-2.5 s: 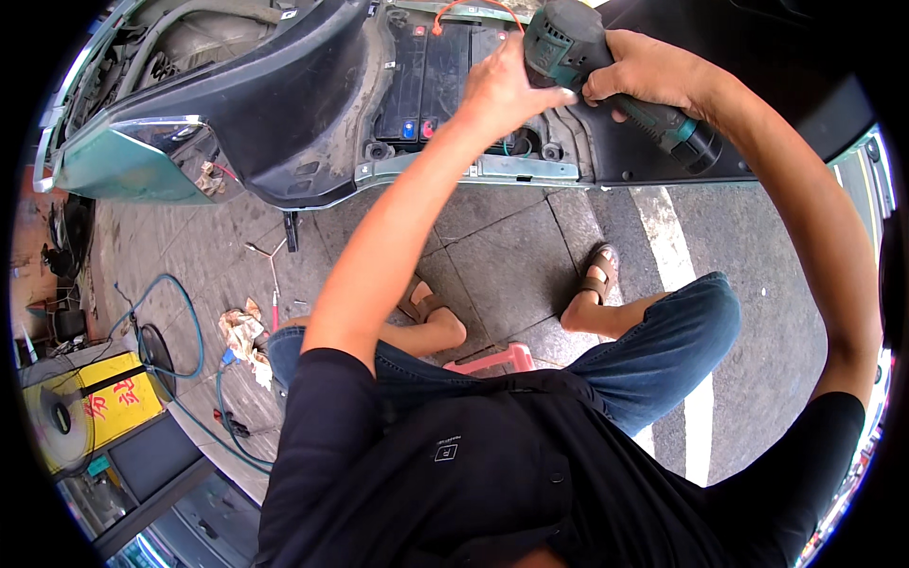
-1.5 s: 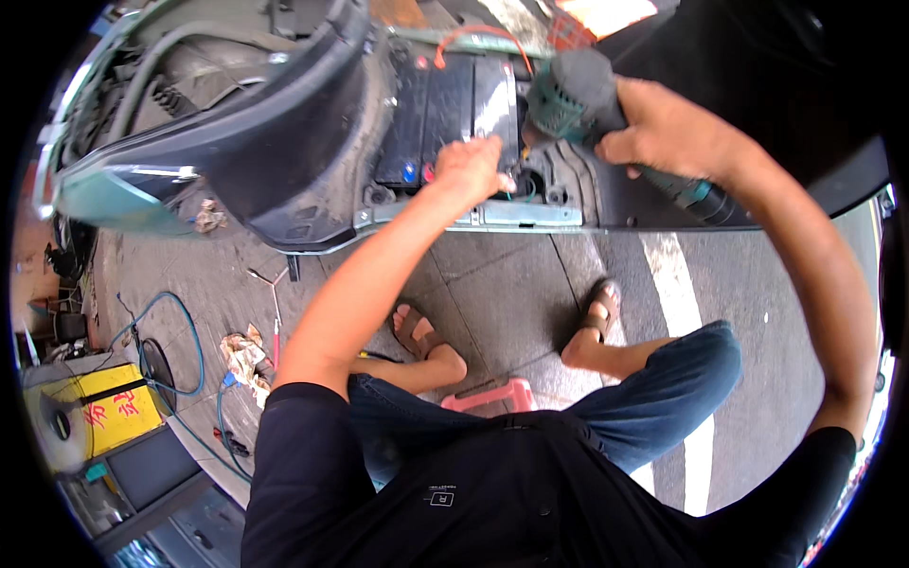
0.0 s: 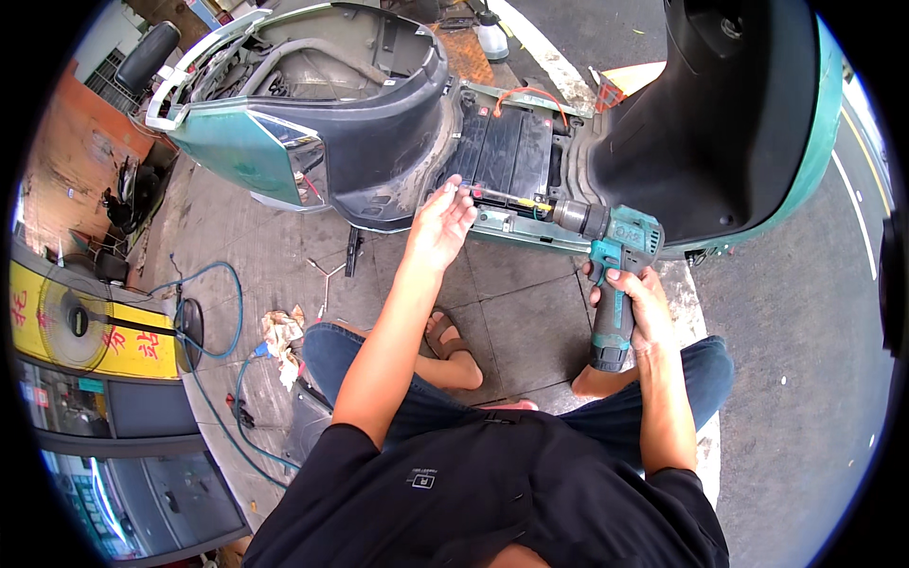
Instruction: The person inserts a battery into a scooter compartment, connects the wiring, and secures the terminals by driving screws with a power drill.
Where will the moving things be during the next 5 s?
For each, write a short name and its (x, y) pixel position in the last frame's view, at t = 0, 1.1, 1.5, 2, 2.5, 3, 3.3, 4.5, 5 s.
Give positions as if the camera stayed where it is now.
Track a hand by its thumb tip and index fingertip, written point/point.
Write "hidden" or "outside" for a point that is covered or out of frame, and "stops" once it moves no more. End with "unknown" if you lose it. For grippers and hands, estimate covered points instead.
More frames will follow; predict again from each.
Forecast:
teal cordless drill: (616, 256) (626, 271) (637, 259) (670, 253) (666, 244) (660, 243) (653, 241) stops
orange battery wire: (531, 91) (531, 91) (531, 91) (534, 96) (535, 97) (545, 102) (548, 100) (535, 112) (516, 94)
small terminal screw: (466, 189) (478, 183) (498, 128) (547, 111) (555, 136) (554, 142) (547, 139) (541, 138) (539, 139)
left hand: (447, 185)/(454, 182) (469, 182)/(480, 176) (473, 122)/(504, 110) (500, 101)/(501, 91) (503, 99)/(509, 96) (510, 100)/(518, 96) (526, 96)/(533, 92) (535, 106)/(537, 98) (564, 109)/(562, 107)
right hand: (611, 273)/(600, 254) (614, 291)/(613, 271) (637, 273)/(618, 254) (669, 262)/(653, 247) (661, 252)/(650, 243) (653, 250)/(647, 241) (650, 248)/(643, 238) (641, 244)/(632, 235) (640, 248)/(632, 239)

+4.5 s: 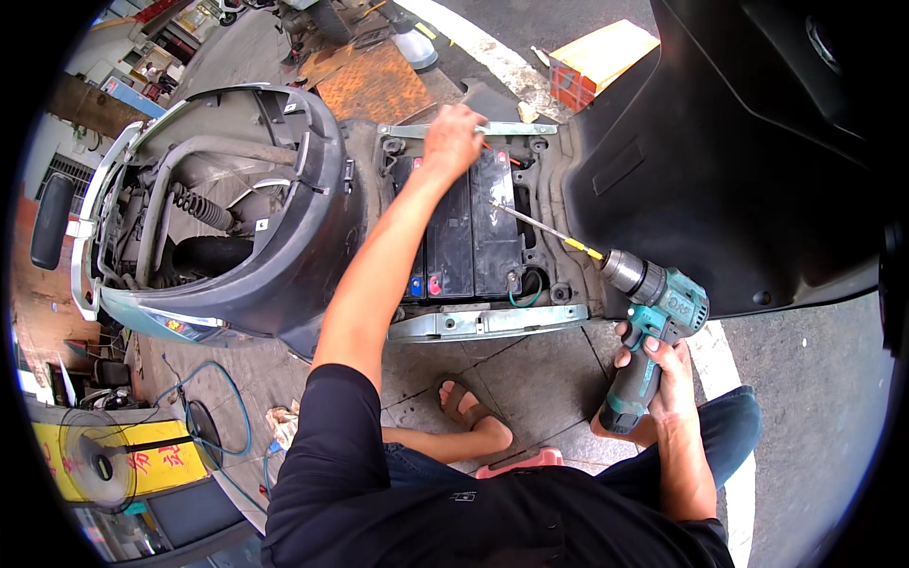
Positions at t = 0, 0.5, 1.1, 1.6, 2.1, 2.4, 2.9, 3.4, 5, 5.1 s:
teal cordless drill: (655, 319) (660, 320) (639, 285) (609, 246) (608, 176) (586, 137) (579, 101) (541, 72) (548, 81) (551, 80)
orange battery wire: (481, 139) (453, 122) (462, 126) (462, 125) (466, 112) (465, 108) (467, 108) (459, 109) (472, 110) (472, 108)
left hand: (480, 133)/(480, 121) (518, 128)/(515, 125) (476, 192)/(478, 183) (478, 193)/(481, 180) (501, 164)/(506, 150) (490, 154)/(501, 138) (495, 153)/(504, 139) (497, 141)/(509, 131) (466, 126)/(467, 112) (450, 118)/(448, 104)
right hand: (651, 339)/(637, 314) (649, 344)/(638, 318) (631, 297)/(626, 279) (595, 274)/(600, 251) (597, 203)/(598, 180) (574, 155)/(579, 143) (565, 111)/(572, 120) (524, 87)/(537, 94) (537, 88)/(548, 89) (537, 89)/(548, 90)

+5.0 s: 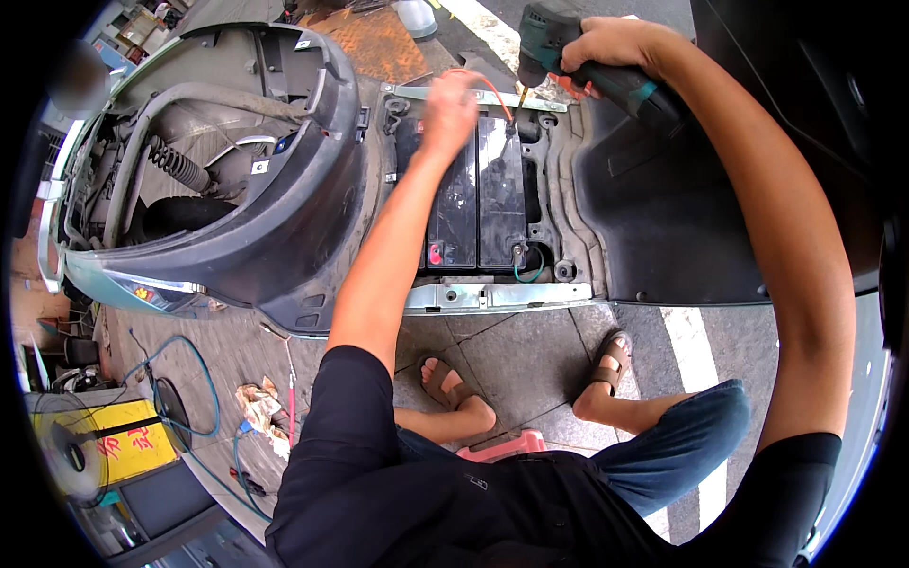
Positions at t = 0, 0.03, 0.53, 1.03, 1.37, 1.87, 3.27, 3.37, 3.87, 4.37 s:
teal cordless drill: (578, 57) (581, 57) (565, 45) (566, 49) (571, 46) (567, 48) (554, 44) (569, 43) stops
orange battery wire: (483, 78) (483, 76) (472, 76) (488, 87) (500, 87) (501, 91) (459, 106) (473, 107) stops
left hand: (474, 93)/(476, 80) (458, 83)/(458, 69) (453, 90)/(456, 79) (473, 105)/(474, 90) (482, 110)/(489, 102) (488, 97)/(489, 93) (451, 75)/(447, 64) (439, 92)/(435, 89) (438, 110)/(442, 104) (458, 108)/(463, 106)
right hand: (567, 62)/(575, 65) (567, 63)/(575, 66) (564, 64)/(575, 69) (561, 63)/(574, 65) (557, 63)/(570, 67) (560, 63)/(571, 67) (539, 57)/(550, 60) (553, 60)/(563, 66) stops

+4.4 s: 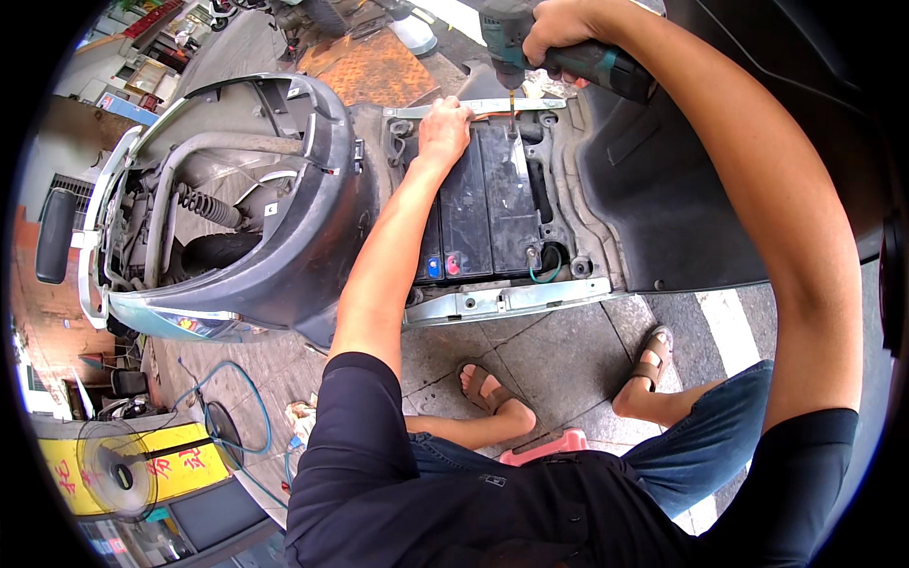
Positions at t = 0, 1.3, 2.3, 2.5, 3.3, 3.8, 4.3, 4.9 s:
orange battery wire: (480, 116) (475, 125) (481, 126) (483, 126) (494, 129) (448, 134) stops
left hand: (465, 120)/(470, 118) (447, 125)/(450, 123) (469, 137)/(454, 133) (472, 136)/(455, 131) (511, 139)/(510, 121) (527, 143)/(513, 116) stops
right hand: (535, 62)/(549, 61) (534, 62)/(547, 67) (537, 65)/(550, 68) (537, 64)/(549, 64) (538, 64)/(554, 65) (548, 66)/(566, 62) (550, 70)/(580, 58) (556, 67)/(573, 63)

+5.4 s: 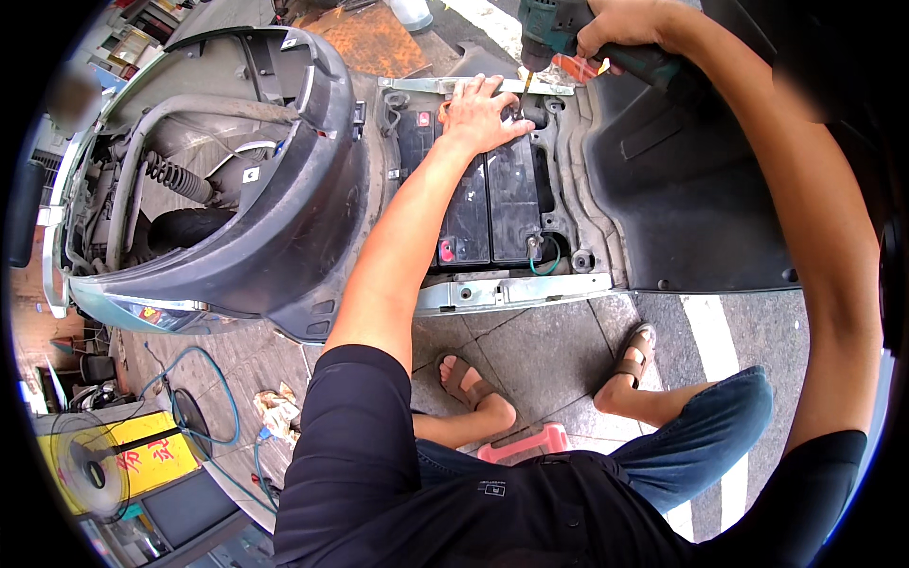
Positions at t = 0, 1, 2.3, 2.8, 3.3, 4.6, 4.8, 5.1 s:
teal cordless drill: (579, 34) (580, 36) (576, 30) (736, 194) (723, 269) (715, 284) stops
orange battery wire: (446, 108) (506, 97) (462, 103) (453, 103) (455, 103) (465, 102) (470, 101) (460, 100)
left hand: (531, 127)/(511, 99) (563, 64)/(548, 40) (521, 119)/(515, 107) (514, 117)/(510, 109) (510, 121)/(506, 110) (433, 116)/(429, 112) (440, 113)/(428, 110) (429, 111)/(410, 114)
right hand: (587, 56)/(593, 56) (581, 54)/(583, 54) (590, 52)/(586, 42) (724, 245)/(706, 183) (707, 303)/(704, 262) (702, 317)/(700, 280) stops

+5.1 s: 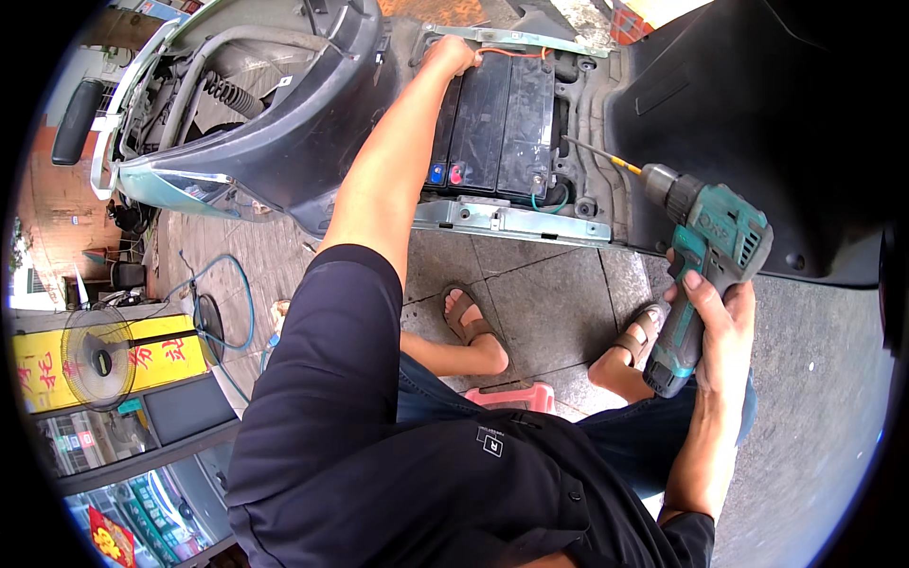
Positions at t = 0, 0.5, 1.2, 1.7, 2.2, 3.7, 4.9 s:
teal cordless drill: (710, 256) (685, 265) (449, 335) (458, 336) (450, 363) (507, 377) (636, 276)
small terminal screw: hidden hidden hidden hidden hidden (522, 314) (437, 144)
left hand: (476, 58)/(459, 59) (513, 111)/(509, 97) (447, 287)/(470, 287) (472, 304)/(479, 285) (470, 321)/(466, 296) (511, 306)/(521, 296) (425, 146)/(442, 133)
right hand: (690, 272)/(694, 242) (662, 294)/(671, 254) (714, 401)/(710, 401) (652, 431)/(656, 432) (683, 428)/(683, 429) (533, 325)/(538, 292) (617, 315)/(599, 285)

